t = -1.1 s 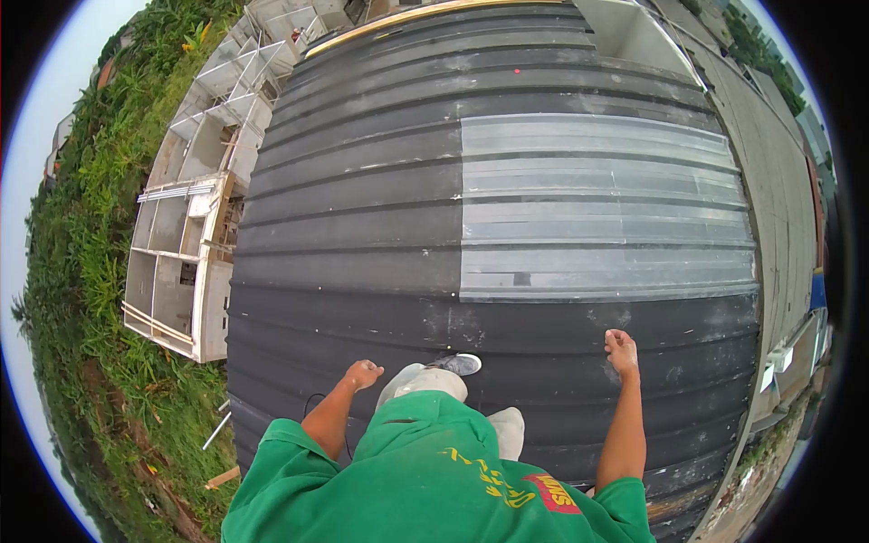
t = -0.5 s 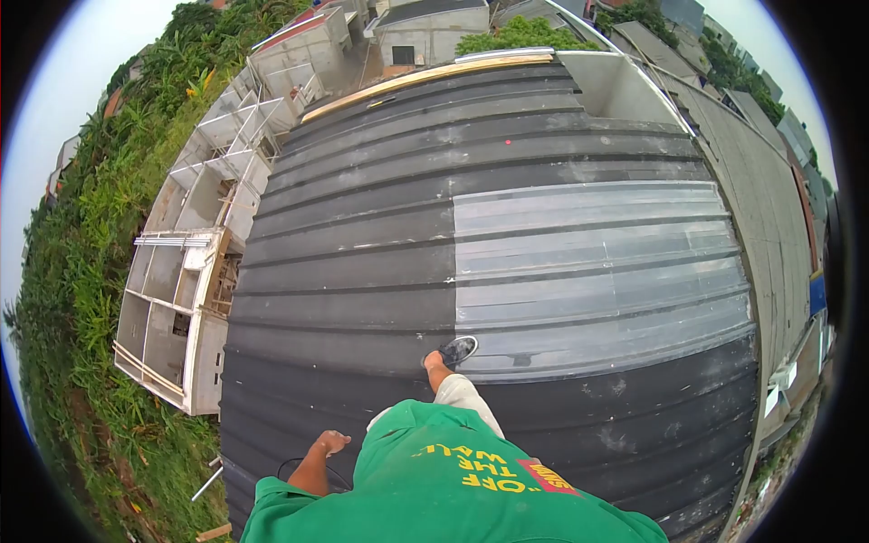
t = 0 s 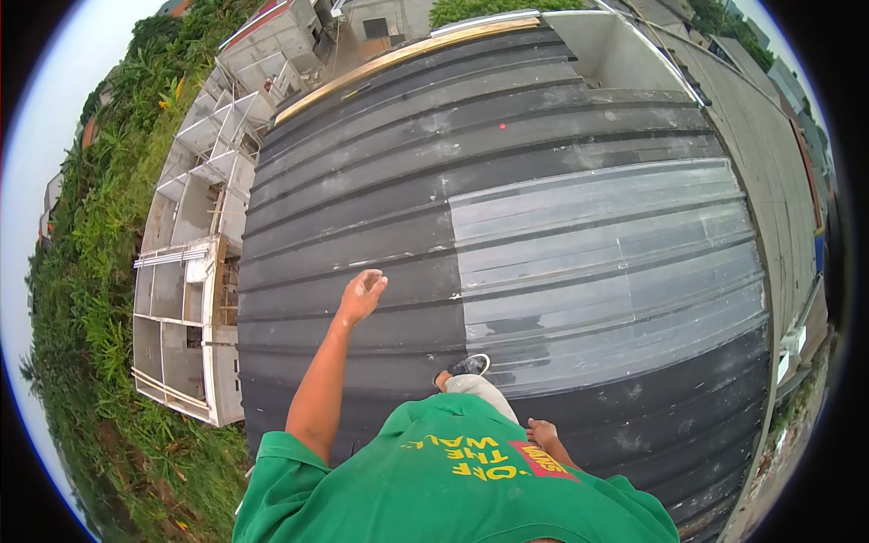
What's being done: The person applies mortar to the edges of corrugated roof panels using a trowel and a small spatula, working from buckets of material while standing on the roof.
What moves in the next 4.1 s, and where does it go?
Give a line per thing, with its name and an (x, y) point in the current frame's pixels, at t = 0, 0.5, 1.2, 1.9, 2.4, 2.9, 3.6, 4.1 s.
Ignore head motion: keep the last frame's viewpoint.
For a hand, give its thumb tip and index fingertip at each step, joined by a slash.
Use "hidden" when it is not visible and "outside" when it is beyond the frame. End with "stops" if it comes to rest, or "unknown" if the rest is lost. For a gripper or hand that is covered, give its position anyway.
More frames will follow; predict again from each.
left hand: (384, 283)/(379, 278) (342, 404)/(343, 412) (354, 88)/(351, 94) (360, 65)/(358, 71) (386, 59)/(385, 64) (391, 47)/(389, 54) (388, 28)/(389, 31) (376, 18)/(377, 21)
right hand: (530, 419)/(528, 424) (548, 333)/(551, 338) (510, 100)/(515, 106) (491, 89)/(494, 92) (462, 41)/(467, 46) (467, 33)/(470, 44) (447, 4)/(453, 9) outside

